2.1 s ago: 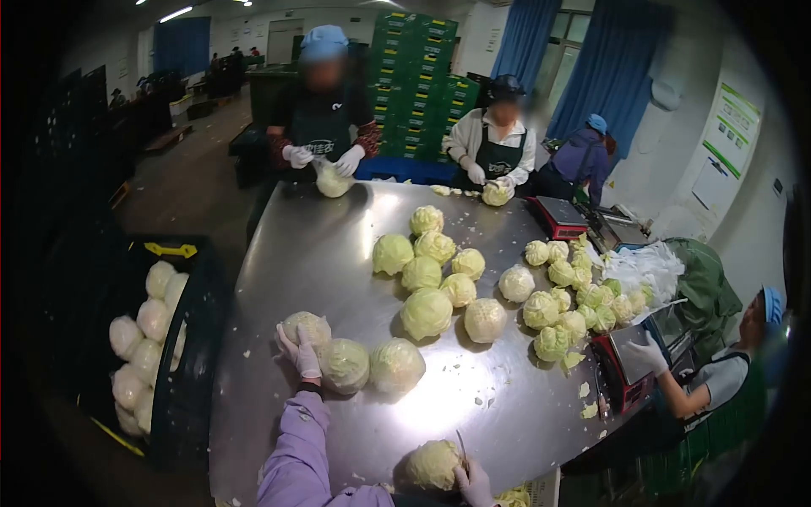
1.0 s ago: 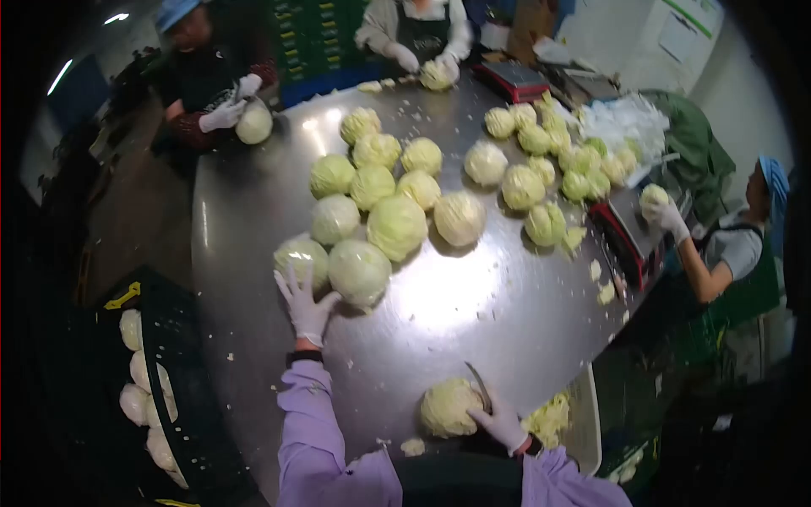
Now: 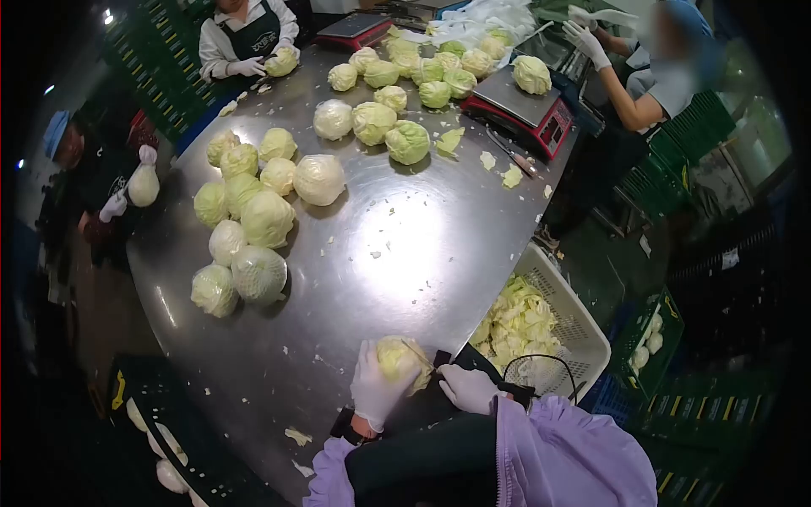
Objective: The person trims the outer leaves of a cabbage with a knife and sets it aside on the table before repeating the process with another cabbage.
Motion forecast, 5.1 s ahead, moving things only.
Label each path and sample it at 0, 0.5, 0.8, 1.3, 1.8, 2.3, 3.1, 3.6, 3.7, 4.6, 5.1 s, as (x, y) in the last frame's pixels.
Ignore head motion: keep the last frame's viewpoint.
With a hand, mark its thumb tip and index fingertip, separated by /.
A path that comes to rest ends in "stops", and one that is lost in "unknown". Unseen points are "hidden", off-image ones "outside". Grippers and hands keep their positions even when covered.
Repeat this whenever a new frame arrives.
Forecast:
curved trimming knife: (423, 359) (428, 354) (404, 343) (383, 343) (378, 306) (396, 318) (377, 331) (385, 320) (389, 319) (369, 305) (379, 342)
pale yellow-green cabbage: (399, 361) (404, 359) (372, 376) (371, 353) (378, 344) (375, 356) (378, 354) (383, 356) (388, 354) (376, 357) (366, 363)
left hand: (414, 369)/(372, 342) (417, 359)/(377, 336) (372, 393)/(340, 364) (376, 352)/(350, 331) (378, 342)/(349, 323) (382, 367)/(347, 338) (388, 360)/(365, 334) (395, 360)/(376, 332) (400, 359)/(381, 330) (393, 381)/(350, 336) (381, 385)/(337, 342)
right hand: (440, 385)/(443, 374) (437, 369)/(438, 363) (414, 365)/(404, 356) (399, 353)/(392, 324) (394, 314)/(389, 305) (404, 333)/(400, 312) (386, 342)/(385, 318) (400, 342)/(397, 322) (408, 340)/(402, 322) (384, 328)/(390, 323) (387, 358)/(387, 341)

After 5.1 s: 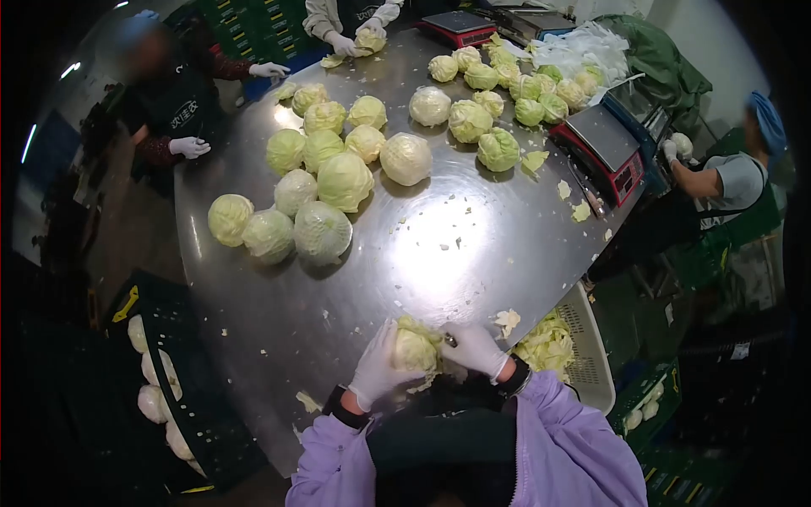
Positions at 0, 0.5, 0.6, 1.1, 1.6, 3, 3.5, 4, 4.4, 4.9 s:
curved trimming knife: (433, 331) (424, 313) (437, 296) (446, 305) (419, 304) (402, 311) (395, 314) (399, 305) (436, 283) (396, 313)
pale yellow-green cabbage: (413, 349) (410, 353) (404, 355) (402, 344) (400, 345) (397, 324) (395, 329) (396, 329) (393, 334) (395, 340)
bunch of green cabbage leaves: hidden (448, 298) (442, 296) (490, 299) stops
left hand: (421, 373)/(390, 321) (415, 380)/(399, 326) (409, 382)/(392, 328) (403, 366)/(389, 316) (403, 358)/(380, 315) (405, 326)/(380, 305) (401, 331)/(384, 306) (400, 329)/(386, 307) (391, 341)/(371, 310) (402, 353)/(376, 319)
right hand: (438, 349)/(441, 332) (422, 321)/(429, 315) (436, 308)/(443, 308) (442, 322)/(449, 318) (435, 328)/(430, 310) (419, 320)/(419, 296) (411, 324)/(412, 294) (412, 318)/(409, 293) (438, 294)/(432, 294) (410, 327)/(413, 301)

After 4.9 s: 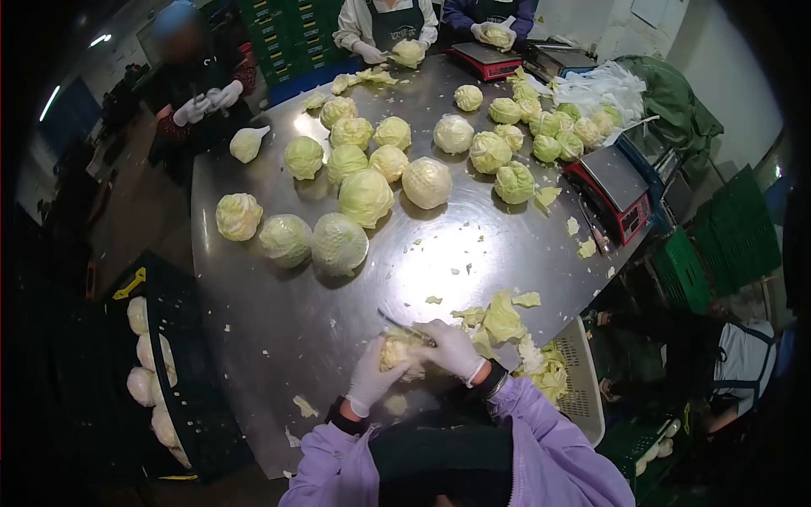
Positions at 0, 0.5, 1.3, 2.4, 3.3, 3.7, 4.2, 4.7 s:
curved trimming knife: (405, 328) (394, 324) (550, 325) (428, 355) (513, 268) (470, 312) (567, 239) (471, 188)
pale yellow-green cabbage: (402, 354) (399, 371) (366, 341) (413, 337) (422, 347) (435, 321) (554, 222) (553, 163)
bunch of green cabbage leaves: (499, 321) (499, 321) (579, 336) (575, 345) (575, 345) (575, 345) hidden hidden
left hand: (408, 366)/(385, 332) (413, 393)/(382, 346) (385, 353)/(372, 326) (375, 331)/(414, 327) (415, 368)/(432, 339) (379, 343)/(385, 311) (347, 324)/(358, 315) (346, 287)/(326, 270)
right hand: (418, 343)/(423, 319) (407, 346)/(408, 318) (546, 338)/(555, 320) (447, 363)/(445, 321) (503, 306)/(500, 279) (478, 317)/(444, 321) (574, 220)/(556, 220) (456, 172)/(458, 162)

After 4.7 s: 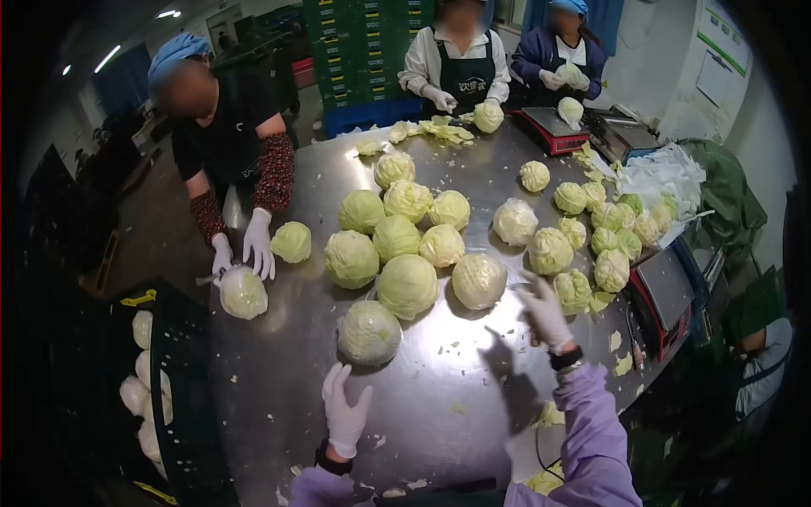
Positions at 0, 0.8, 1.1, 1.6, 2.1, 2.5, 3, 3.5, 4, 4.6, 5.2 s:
curved trimming knife: (530, 311) (499, 358) (488, 403) (507, 472) (571, 491) (530, 422) (584, 463) (492, 476) (485, 451) (466, 480) (474, 477)
large light green cabbage: (408, 286) (448, 371) (450, 408) (431, 491) (434, 480) (435, 480) (437, 493) (440, 485) (429, 483) (445, 477) (451, 467)
left hand: (371, 392)/(352, 370) (432, 375)/(407, 342) (437, 419)/(427, 385) outside/(412, 482) (430, 505)/(419, 473) (430, 502)/(419, 475) outside/(437, 496) outside/(427, 460) outside/(407, 459) (449, 501)/(430, 452) (462, 484)/(443, 436)
right hand: (519, 291)/(522, 274) (489, 365)/(489, 354) (473, 406)/(471, 401) (499, 484)/(490, 489) (569, 485)/(566, 476) (523, 436)/(547, 414) (554, 478)/(564, 465) (481, 491)/(479, 479) (476, 469)/(469, 463) outside/(480, 497) (480, 485)/(485, 480)

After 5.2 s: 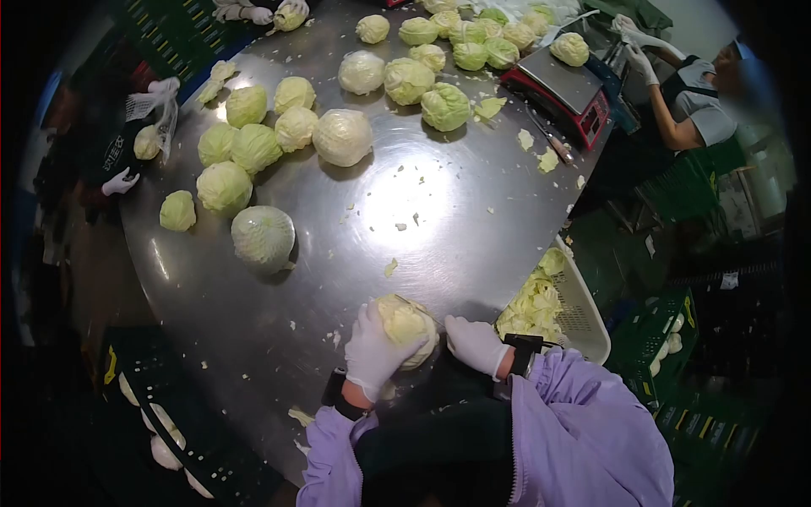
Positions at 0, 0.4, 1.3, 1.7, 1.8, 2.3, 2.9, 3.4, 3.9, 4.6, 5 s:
curved trimming knife: (437, 331) (431, 311) (408, 294) (460, 274) (448, 299) (419, 329) (409, 286) (421, 265) (404, 332) (438, 257) (387, 335)
large light green cabbage: (403, 331) (415, 336) (398, 338) (398, 362) (402, 360) (408, 355) (403, 355) (402, 362) (401, 346) (392, 358) (397, 366)
bunch of pale cabbage leaves: hidden hidden hidden (450, 353) (451, 373) (472, 392) (472, 392) (472, 392) (472, 392) (449, 366) (437, 394)
left hand: (422, 343)/(373, 300) (429, 352)/(391, 306) (403, 353)/(353, 322) (395, 384)/(358, 347) (400, 381)/(363, 345) (413, 373)/(379, 335) (394, 381)/(381, 330) (390, 390)/(390, 337) (402, 362)/(372, 328) (380, 386)/(363, 341) (413, 381)/(380, 341)
right hand: (448, 337)/(451, 330) (440, 327)/(441, 318) (425, 313)/(427, 304) (457, 309)/(463, 294) (451, 326)/(456, 302) (424, 346)/(423, 324) (420, 326)/(425, 320) (432, 296)/(434, 290) (423, 352)/(427, 315) (439, 296)/(444, 287) (403, 368)/(404, 341)

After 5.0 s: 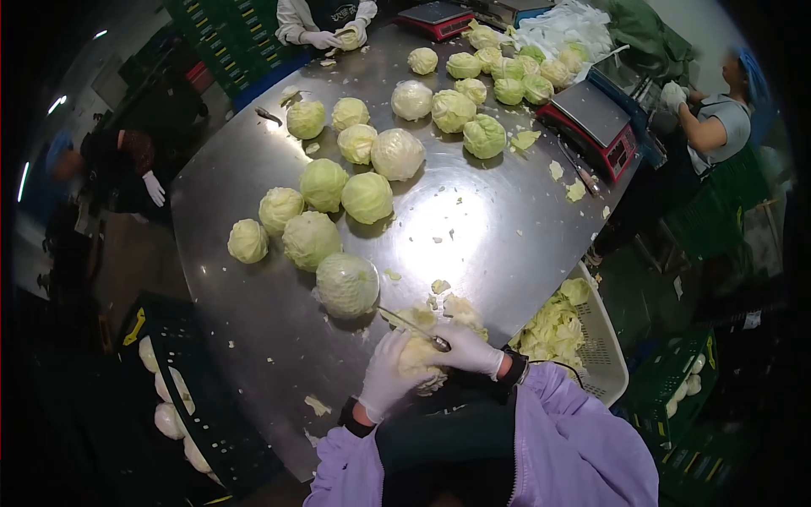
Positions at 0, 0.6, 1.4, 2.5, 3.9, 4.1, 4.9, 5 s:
curved trimming knife: (413, 328) (438, 321) (458, 298) (439, 314) (452, 274) (445, 271) (430, 325) (428, 310)
large light green cabbage: (418, 359) (414, 339) (440, 321) (440, 327) (430, 347) (429, 346) (415, 354) (416, 359)
bunch of pale cabbage leaves: (454, 314) (454, 314) (454, 314) (454, 314) (434, 304) stops
left hand: (431, 375)/(406, 333) (383, 350)/(404, 345) (452, 319)/(417, 292) (439, 332)/(418, 302) (416, 367)/(406, 330) (414, 370)/(400, 334) (433, 384)/(391, 340) (423, 389)/(384, 345)
right hand: (423, 360)/(428, 337) (443, 349)/(451, 313) (466, 314)/(470, 297) (453, 322)/(455, 295) (451, 300)/(456, 296) (444, 303)/(449, 295) (430, 358)/(431, 323) (431, 343)/(429, 323)

